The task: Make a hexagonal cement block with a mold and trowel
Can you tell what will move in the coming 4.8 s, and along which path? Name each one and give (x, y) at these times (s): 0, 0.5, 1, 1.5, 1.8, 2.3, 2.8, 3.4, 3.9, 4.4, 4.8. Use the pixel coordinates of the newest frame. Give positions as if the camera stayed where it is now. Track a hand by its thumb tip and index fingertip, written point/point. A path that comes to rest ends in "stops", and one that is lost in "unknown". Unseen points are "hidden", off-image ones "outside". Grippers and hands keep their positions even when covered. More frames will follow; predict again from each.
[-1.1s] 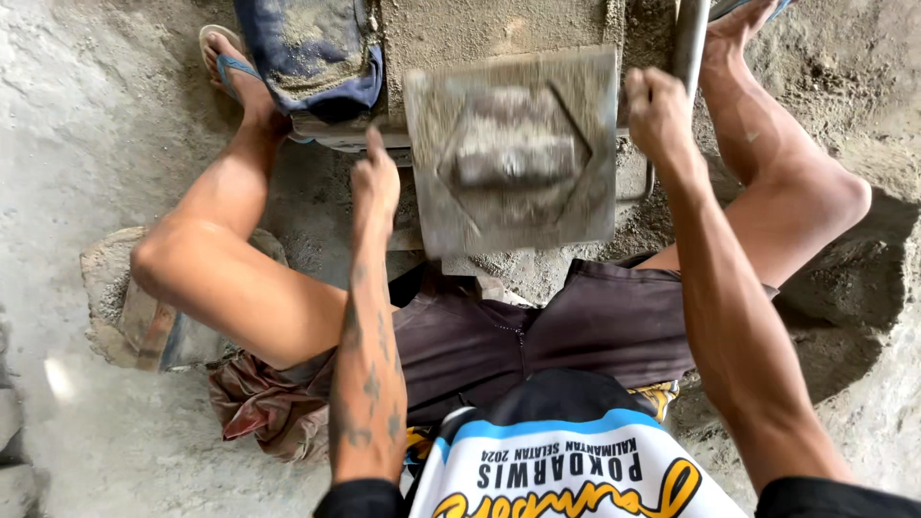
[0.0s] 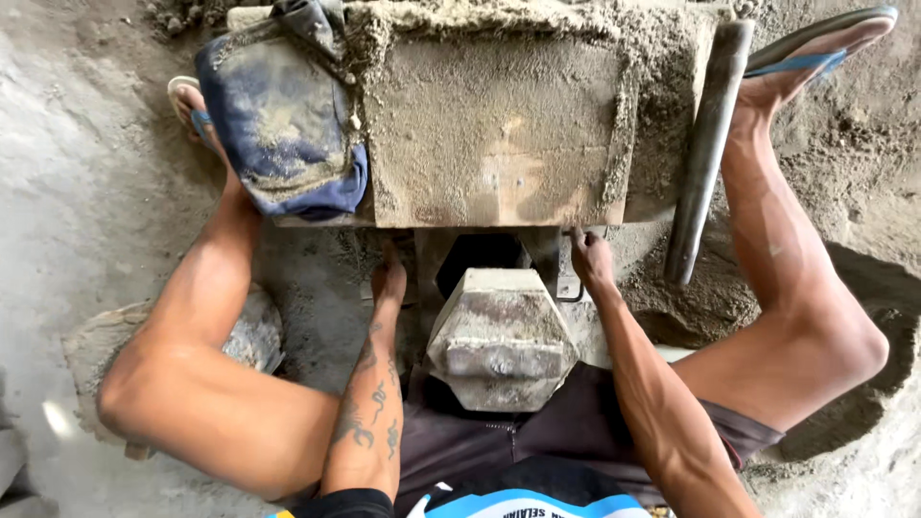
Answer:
hexagonal press lid with handle: (502, 345) (502, 345) (508, 374) (474, 353) (273, 191) (256, 87) (274, 97) (274, 97) (274, 97) (274, 97) hidden
square metal mold with hexagonal opening: (486, 273) (482, 250) (482, 250) (482, 250) (482, 250) (482, 250) (482, 250) (482, 250) (482, 250) (482, 250) hidden
hexagonal cement block: hidden hidden hidden hidden (504, 316) (504, 316) (504, 316) (508, 283) (500, 296) (454, 277) hidden
left hand: (389, 245)/(407, 270) (435, 257)/(425, 245) (508, 372)/(504, 328) (491, 370)/(482, 319) (335, 223)/(294, 175) (304, 98)/(247, 81) (362, 268)/(385, 267) (404, 239)/(438, 236) (402, 258)/(453, 247) (317, 254)/(377, 256) unknown
right hand: (577, 230)/(576, 246) (561, 266)/(564, 247) (513, 362)/(508, 317) (502, 358)/(491, 311) (358, 187)/(311, 160) (331, 84)/(290, 52) (575, 264)/(555, 250) (592, 257)/(556, 246) (548, 294)/(528, 280) (560, 241)/(583, 200) unknown

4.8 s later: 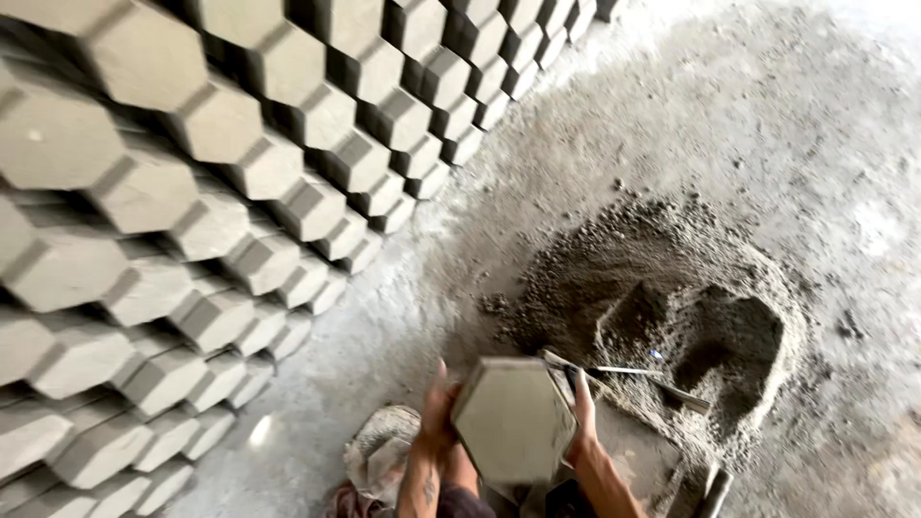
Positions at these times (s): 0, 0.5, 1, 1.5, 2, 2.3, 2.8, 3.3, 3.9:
hexagonal cement block: (514, 419) (500, 123) outside (450, 26) (439, 34) stops
left hand: (442, 361)/(490, 380) (363, 140)/(398, 58) outside (418, 40)/(432, 38) (407, 42)/(422, 47) (408, 51)/(422, 57) (406, 47)/(422, 53) (406, 50)/(418, 65) (441, 29)/(421, 74)
right hand: (586, 371)/(539, 382) (554, 144)/(509, 165) outside (479, 19)/(465, 28) (466, 27)/(457, 38) (463, 25)/(454, 35) (462, 19)/(454, 29) (471, 22)/(463, 32) (471, 18)/(467, 45)

